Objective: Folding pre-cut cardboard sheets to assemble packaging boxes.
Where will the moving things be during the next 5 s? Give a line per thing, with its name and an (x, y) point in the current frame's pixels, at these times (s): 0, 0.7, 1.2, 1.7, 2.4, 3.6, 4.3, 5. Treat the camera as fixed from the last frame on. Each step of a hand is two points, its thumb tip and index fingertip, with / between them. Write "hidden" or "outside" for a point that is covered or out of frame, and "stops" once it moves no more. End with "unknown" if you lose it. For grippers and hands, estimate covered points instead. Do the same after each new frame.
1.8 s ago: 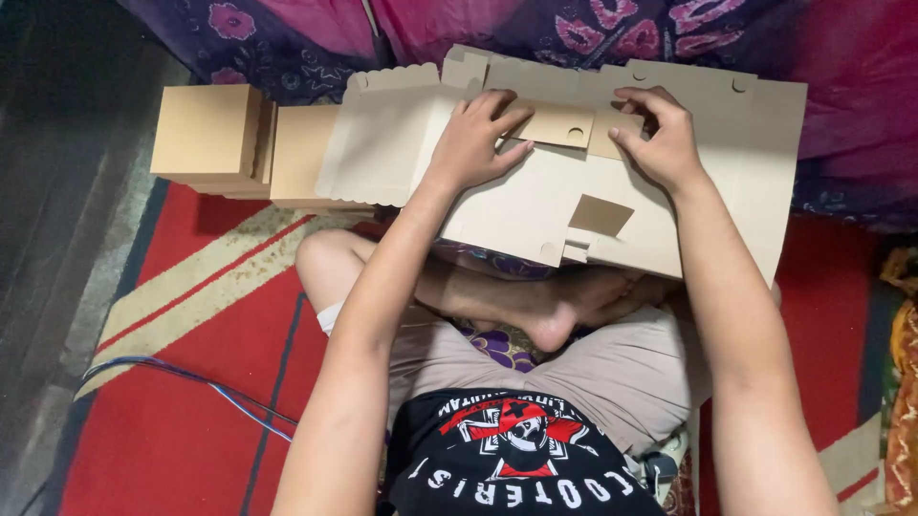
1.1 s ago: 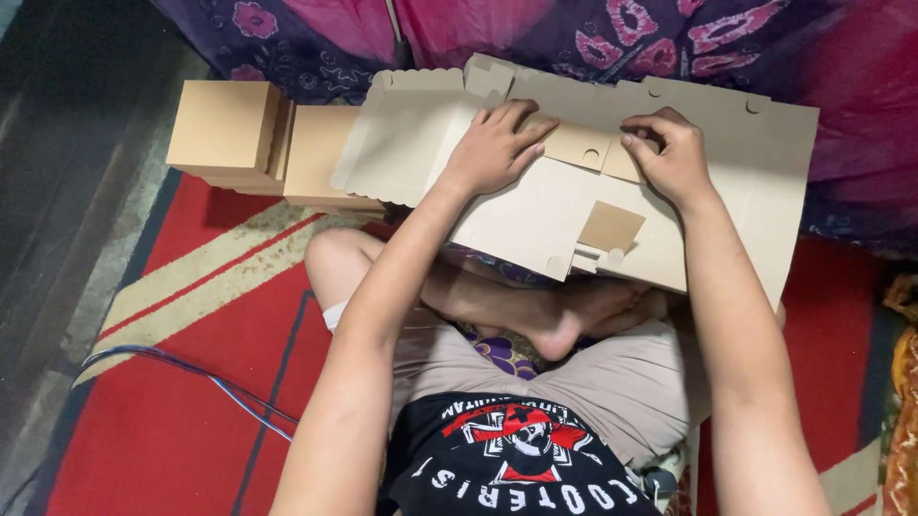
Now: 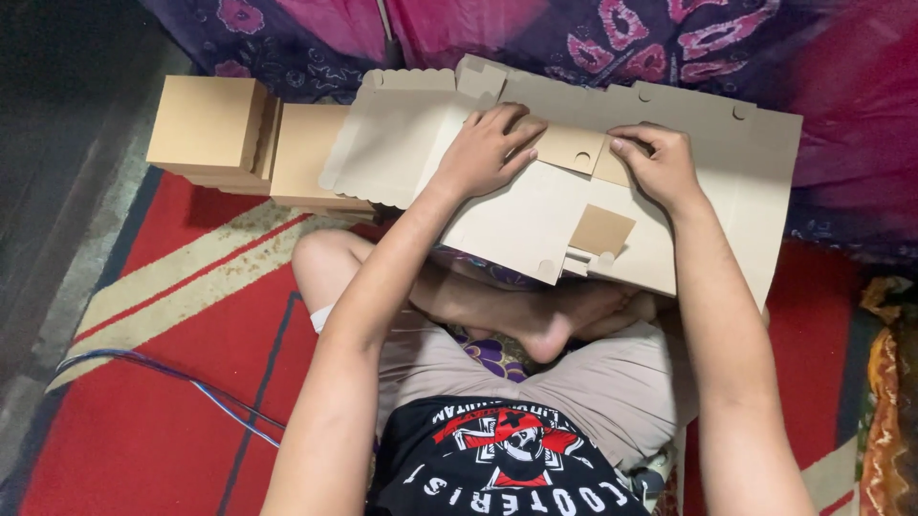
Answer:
pre-cut cardboard box blank: (491, 179) (471, 222) (470, 216) (458, 234) (445, 234) (410, 280) (424, 240) (425, 238)
left hand: (536, 149)/(544, 128) (500, 155)/(487, 152) (455, 128)/(447, 139) (429, 149)/(426, 158) (423, 159)/(416, 166) (361, 209)/(366, 176) (428, 154)/(414, 115) (505, 157)/(492, 109)
right hand: (611, 141)/(608, 130) (612, 151)/(609, 119) (617, 146)/(604, 120) (595, 167)/(589, 158) (582, 181)/(581, 170) (501, 186)/(485, 145) (519, 165)/(511, 134) (508, 167)/(511, 140)

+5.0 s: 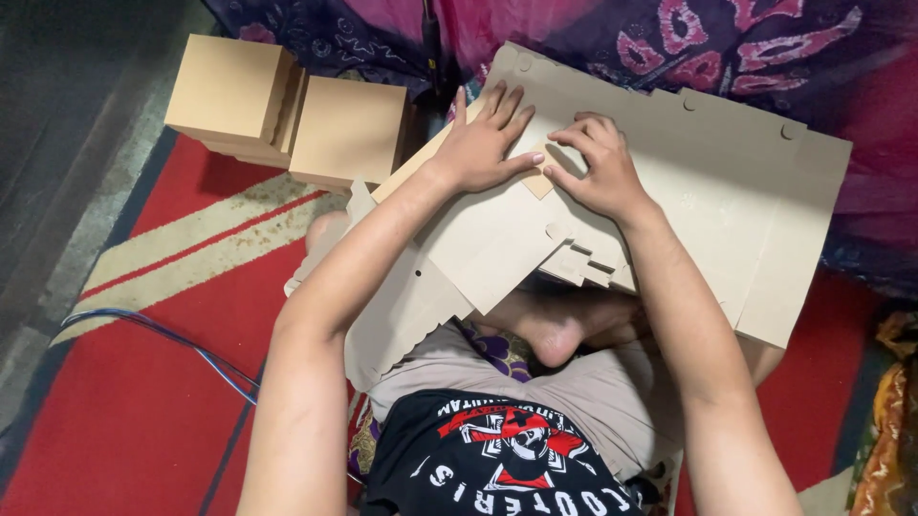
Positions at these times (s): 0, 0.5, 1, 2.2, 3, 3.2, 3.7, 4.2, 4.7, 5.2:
left hand: (543, 158)/(534, 106) (552, 168)/(547, 101) (551, 179)/(551, 107) (553, 192)/(553, 109) (555, 190)/(553, 108) (556, 191)/(553, 108) (552, 197)/(553, 108) (556, 192)/(553, 109) (557, 189)/(554, 108) (567, 190)/(557, 105)
right hand: (545, 168)/(551, 141) (547, 181)/(559, 134) (545, 190)/(556, 129) (559, 171)/(562, 136) (558, 168)/(565, 137) (558, 172)/(563, 137) (555, 182)/(559, 143) (556, 181)/(557, 147) (560, 173)/(558, 145) (564, 166)/(558, 145)

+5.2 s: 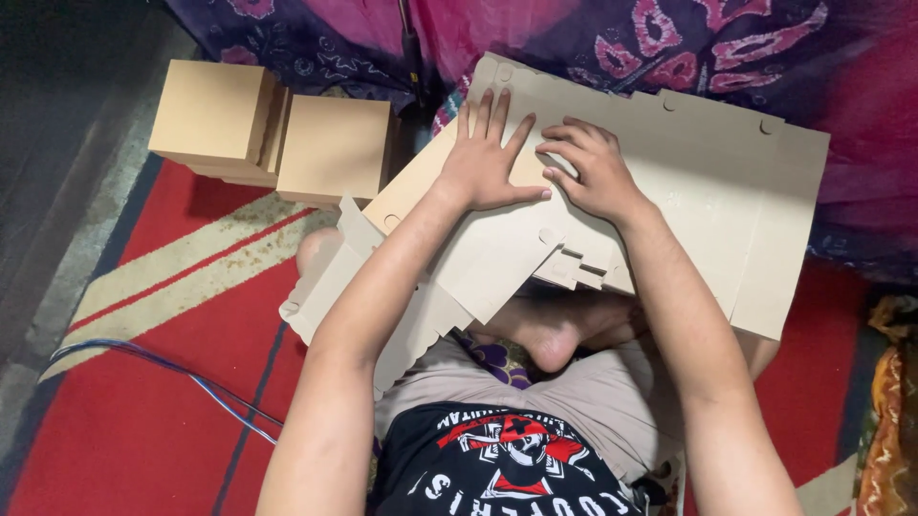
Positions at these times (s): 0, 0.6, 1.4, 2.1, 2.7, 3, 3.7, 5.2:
left hand: (549, 194)/(534, 112) (550, 181)/(534, 113) (552, 196)/(538, 114) (545, 214)/(542, 117) (548, 197)/(543, 117) stops

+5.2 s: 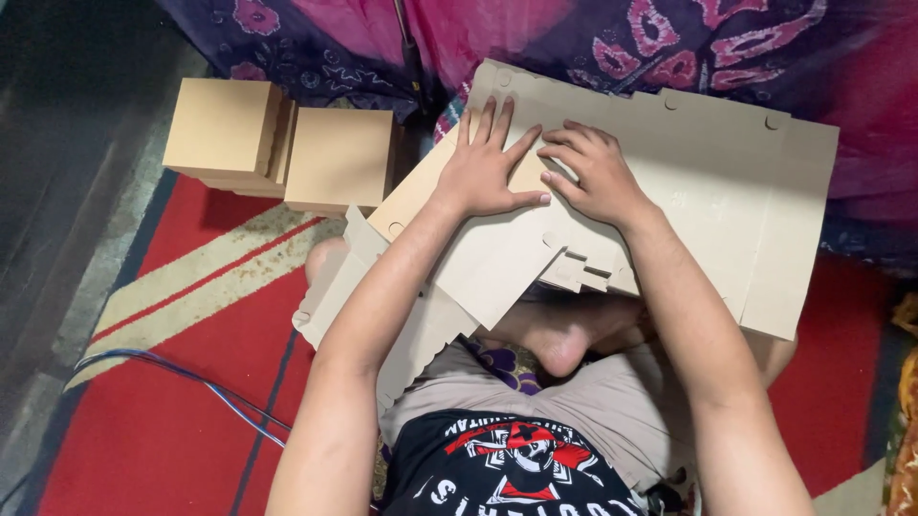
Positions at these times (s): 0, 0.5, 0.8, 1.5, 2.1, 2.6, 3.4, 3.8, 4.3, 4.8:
pre-cut cardboard box blank: (456, 248) (455, 248) (455, 248) (455, 247) (457, 244) (454, 243) (484, 206) (482, 207) stops
left hand: (550, 200)/(541, 124) (552, 201)/(540, 129) (551, 200)/(540, 128) (545, 212)/(540, 130) (520, 163)/(522, 117) (471, 139)/(463, 112) (449, 52)/(436, 46) (438, 61)/(425, 58) (432, 56)/(419, 53) (482, 37)/(474, 16)
right hand: (544, 176)/(540, 154) (543, 178)/(538, 153) (542, 182)/(539, 153) (541, 176)/(539, 149) (541, 174)/(539, 150) (532, 185)/(533, 143) (600, 131)/(584, 90) (637, 108)/(578, 94) (553, 190)/(543, 163) (545, 196)/(540, 193)

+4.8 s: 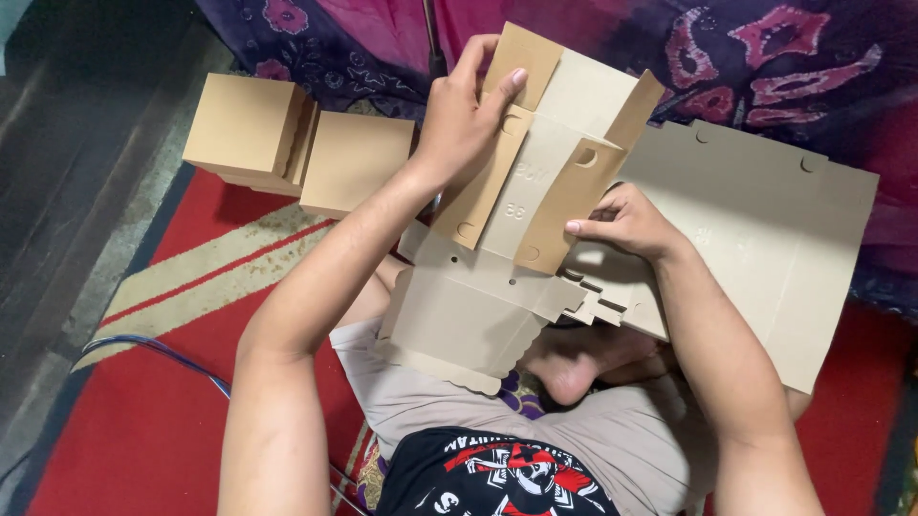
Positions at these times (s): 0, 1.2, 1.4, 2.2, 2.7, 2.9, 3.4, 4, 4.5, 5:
pre-cut cardboard box blank: (499, 234) (499, 212) (486, 211) (477, 187) (479, 185) (477, 183) (470, 188) (470, 197) (479, 203) (483, 199)
left hand: (520, 72)/(513, 49) (511, 118)/(503, 106) (514, 109)/(506, 103) (516, 96)/(525, 71) (520, 92)/(535, 72) (523, 91)/(542, 68) (520, 99)/(541, 81) (523, 117)/(550, 98) (539, 135)/(561, 121) (555, 127)/(560, 95)
right hand: (569, 231)/(563, 226) (576, 221)/(568, 206) (580, 217)/(573, 197) (569, 195)/(649, 118) (558, 186)/(663, 126) (564, 191)/(662, 152) (554, 205)/(577, 183) (559, 218)/(578, 210) (539, 258)/(552, 207) (553, 211)/(548, 203)

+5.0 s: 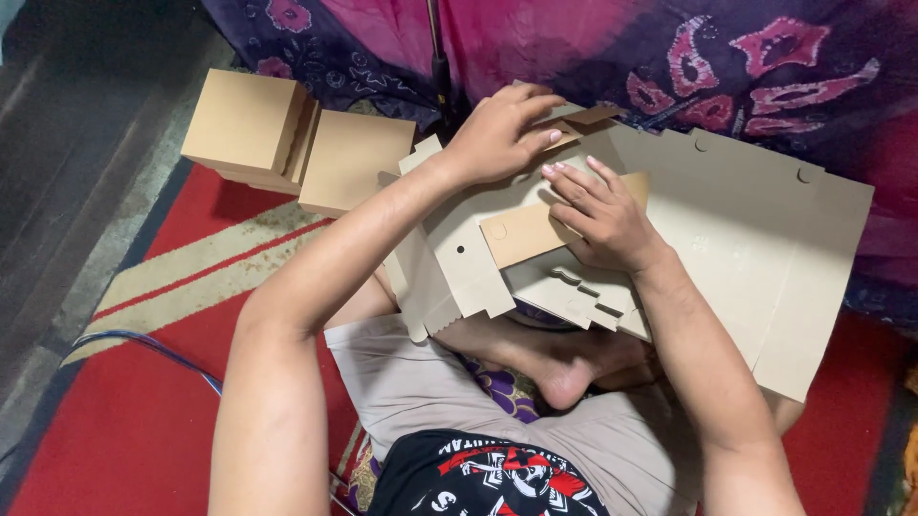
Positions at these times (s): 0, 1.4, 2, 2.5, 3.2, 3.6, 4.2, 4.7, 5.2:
pre-cut cardboard box blank: (485, 201) (483, 183) (495, 179) (534, 158) (563, 140) (543, 139) (525, 129) (470, 161) (476, 166)
left hand: (559, 131)/(564, 99) (511, 236)/(526, 214) (538, 239)/(544, 215) (610, 283)/(614, 205) (531, 219)/(569, 182) (493, 217)/(524, 177) (466, 186)/(490, 164) (406, 201)/(429, 184) (431, 247)/(453, 199)
right hand: (555, 214)/(550, 207) (560, 214)/(544, 198) (567, 212)/(564, 193) (606, 197)/(604, 173) (625, 190)/(634, 163) (618, 179)/(606, 172) (618, 183)/(598, 178) (564, 197)/(537, 192) (546, 229)/(531, 197)

